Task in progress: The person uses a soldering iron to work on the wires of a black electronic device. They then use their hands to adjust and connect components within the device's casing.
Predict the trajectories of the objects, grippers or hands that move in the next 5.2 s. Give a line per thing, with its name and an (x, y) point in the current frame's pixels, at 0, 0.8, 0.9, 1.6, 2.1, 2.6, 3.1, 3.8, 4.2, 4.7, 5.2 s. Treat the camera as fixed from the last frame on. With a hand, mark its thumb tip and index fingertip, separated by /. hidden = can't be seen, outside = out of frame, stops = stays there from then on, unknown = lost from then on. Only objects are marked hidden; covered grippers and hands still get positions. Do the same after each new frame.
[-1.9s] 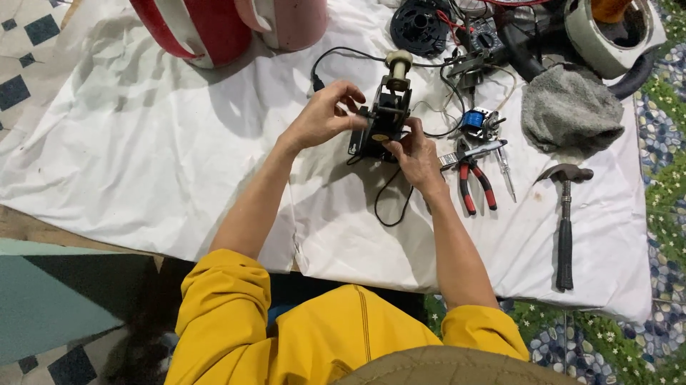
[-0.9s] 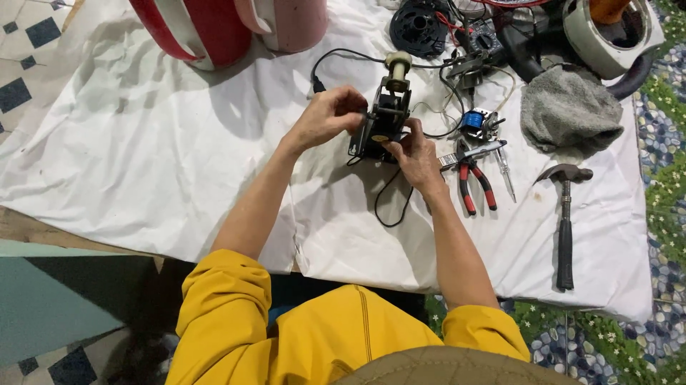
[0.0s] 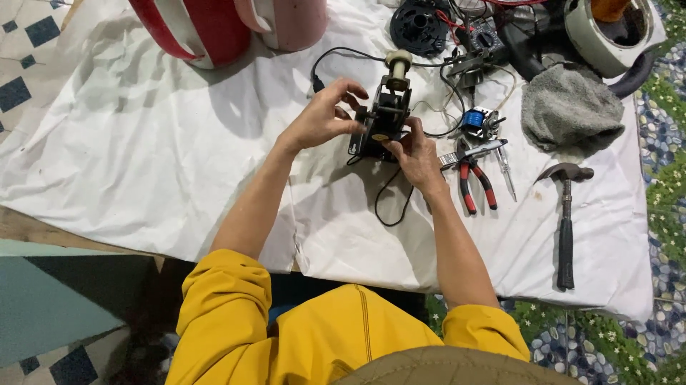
small black knob with metal bolt: (361, 111) (360, 114) (358, 112) (359, 115) (357, 111) (343, 111) (372, 167) (371, 174) stops
left hand: (365, 129)/(365, 96) (364, 127)/(364, 104) (362, 122)/(363, 105) (362, 128)/(365, 106) (364, 111)/(365, 106) (346, 105)/(347, 110) (373, 178)/(371, 157) (375, 185)/(372, 165) stops
right hand: (388, 141)/(401, 125) (386, 140)/(399, 125) (387, 140)/(399, 126) (387, 142)/(398, 125) (385, 141)/(399, 125) (385, 148)/(397, 127) (386, 159)/(384, 168) (377, 174)/(378, 177) (373, 174)/(373, 168) (375, 174)/(376, 180) (378, 175)/(379, 180)

